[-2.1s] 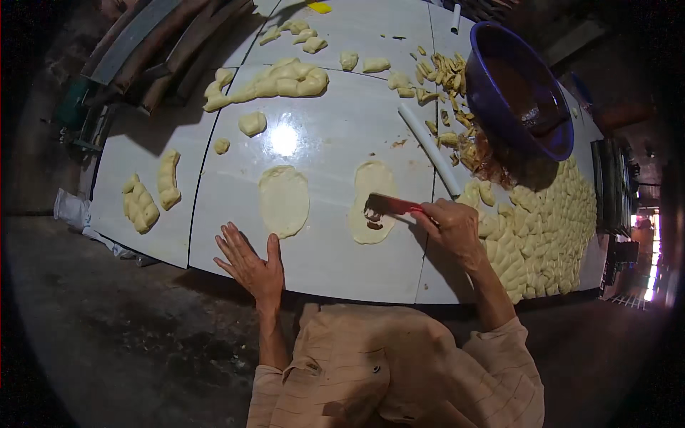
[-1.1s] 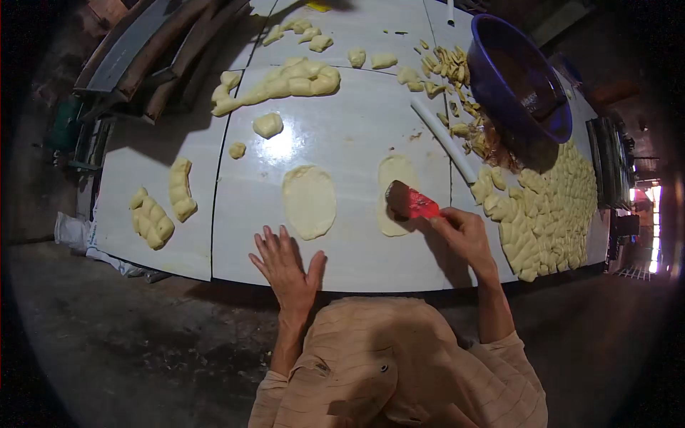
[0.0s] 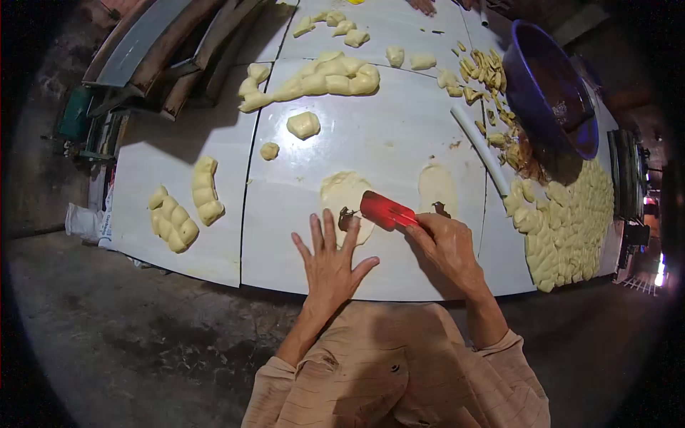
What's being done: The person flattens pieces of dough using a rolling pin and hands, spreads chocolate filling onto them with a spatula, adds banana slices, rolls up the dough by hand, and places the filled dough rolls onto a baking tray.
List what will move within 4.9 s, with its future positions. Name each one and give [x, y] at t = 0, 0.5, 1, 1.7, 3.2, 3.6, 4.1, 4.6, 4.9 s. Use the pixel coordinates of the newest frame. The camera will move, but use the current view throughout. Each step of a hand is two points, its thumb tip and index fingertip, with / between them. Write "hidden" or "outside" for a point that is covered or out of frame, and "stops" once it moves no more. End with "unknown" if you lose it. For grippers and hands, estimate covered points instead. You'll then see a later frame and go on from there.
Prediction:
red spatula: [391, 212] [490, 171] [553, 125] [542, 121] [462, 215] [462, 216] [379, 225] [387, 215] [494, 186]
left hand: [377, 259]/[353, 216] [357, 267]/[332, 233] [349, 274]/[329, 240] [347, 274]/[327, 242] [356, 275]/[333, 241] [360, 270]/[344, 239] [376, 272]/[353, 229] [367, 267]/[348, 223] [362, 264]/[339, 223]
right hand: [410, 225]/[415, 223] [503, 193]/[496, 194] [560, 128]/[567, 133] [552, 127]/[552, 133] [481, 227]/[483, 223] [476, 229]/[482, 225] [400, 238]/[405, 232] [408, 233]/[413, 225] [492, 207]/[494, 194]

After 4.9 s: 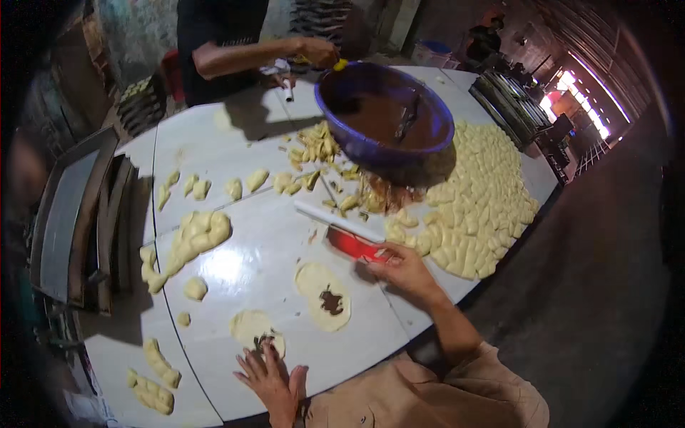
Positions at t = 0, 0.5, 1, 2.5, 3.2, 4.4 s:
red spatula: [359, 247] [437, 150] [450, 158] [438, 146] [428, 197] [435, 200]
dark metal ladle: [408, 114] [408, 114] [396, 105] [428, 123] stops
left hand: [299, 368]/[261, 347] [353, 253]/[339, 231] [390, 113]/[383, 112] [341, 180]/[328, 156] [312, 345]/[297, 334] [297, 370]/[269, 362]
right hand: [365, 266]/[366, 251] [448, 160]/[452, 151] [461, 168]/[461, 165] [465, 158]/[459, 148] [430, 197]/[433, 185] [333, 242]/[331, 234]

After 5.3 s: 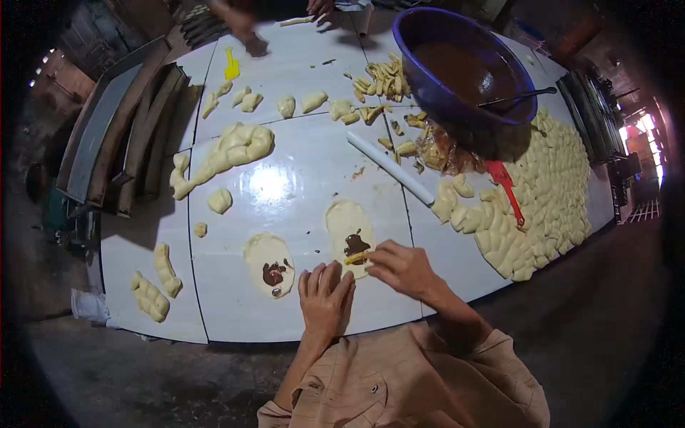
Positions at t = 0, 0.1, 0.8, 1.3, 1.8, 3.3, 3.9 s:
long oval dough piece: [350, 236] [350, 236] [351, 235] [351, 236] [351, 233] [349, 224] [349, 219]
left hand: [349, 287]/[349, 274] [346, 286]/[349, 275] [352, 278]/[347, 271] [351, 277]/[346, 267] [352, 269]/[347, 262] [341, 248]/[340, 237] [330, 230]/[328, 224]
right hand: [372, 266]/[370, 255] [370, 276]/[367, 266] [374, 267]/[372, 262] [378, 266]/[376, 254] [381, 257]/[378, 249] [373, 242]/[370, 237] [371, 215]/[372, 209]

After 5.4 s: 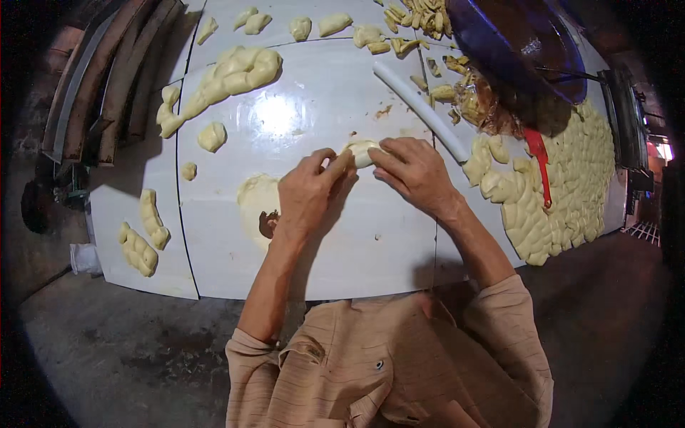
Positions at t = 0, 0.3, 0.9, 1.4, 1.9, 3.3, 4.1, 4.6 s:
long oval dough piece: [363, 154] [360, 145] [358, 139] [391, 197] stops
banana slice: hidden hidden hidden hidden [404, 49] [280, 222] hidden hidden
left hand: [347, 163]/[345, 149] [340, 149]/[336, 139] [343, 149]/[340, 137] [359, 210]/[361, 185] [296, 233]/[288, 216] [274, 248]/[264, 232] [252, 218]/[250, 212] [266, 227]/[259, 214]
right hand: [379, 161]/[377, 145] [380, 140]/[379, 129] [375, 146]/[376, 134] [413, 179]/[413, 163] [414, 47]/[413, 44] [306, 221]/[295, 213] [306, 206]/[305, 199] [298, 216]/[301, 205]

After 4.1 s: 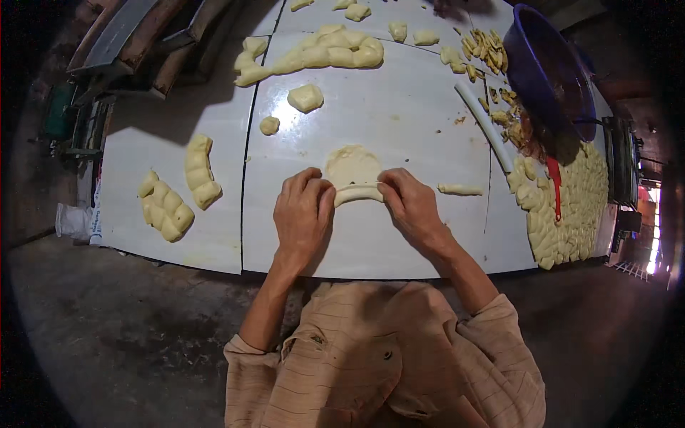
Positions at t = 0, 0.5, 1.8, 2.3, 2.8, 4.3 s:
oval dough piece: [354, 179] [355, 177] [353, 166] [355, 159] [348, 147] [464, 180]
left hand: [329, 191]/[325, 185] [342, 203]/[338, 188] [336, 182]/[333, 169] [335, 171]/[334, 155] [327, 149]/[326, 135] [432, 189]/[431, 182]
right hand: [385, 189]/[383, 182] [376, 196]/[379, 187] [374, 180]/[376, 166] [376, 170]/[376, 152] [370, 158]/[367, 139] [472, 193]/[472, 181]

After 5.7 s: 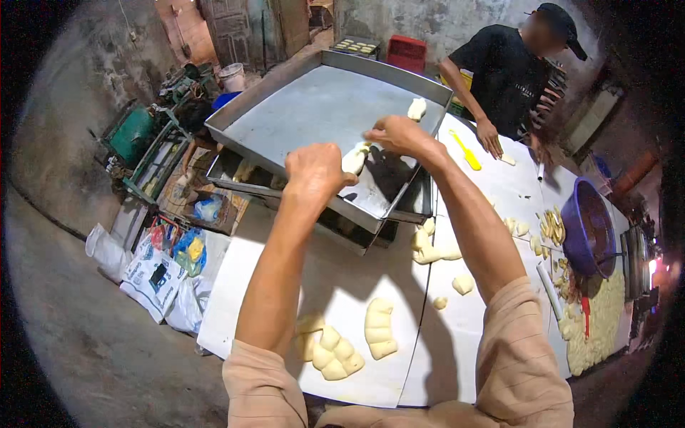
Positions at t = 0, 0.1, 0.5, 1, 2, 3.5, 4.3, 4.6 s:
long oval dough piece: [359, 160] [358, 160] [360, 159] [354, 168] [351, 172] stops
oval dough piece: [351, 158] [352, 160] [354, 159] [341, 172] [336, 173] stops
left hand: [351, 179]/[330, 168] [351, 179]/[332, 168] [356, 174]/[337, 168] [350, 148]/[344, 145] [356, 151]/[352, 148] [352, 151]/[347, 144] [349, 146]/[342, 146] [353, 145]/[344, 146]
right hand: [365, 134]/[375, 135] [350, 141]/[370, 143] [368, 136]/[368, 135] [362, 143]/[363, 140] [356, 144]/[356, 143] [360, 149]/[366, 147] [356, 150]/[360, 152] [355, 149]/[360, 152]

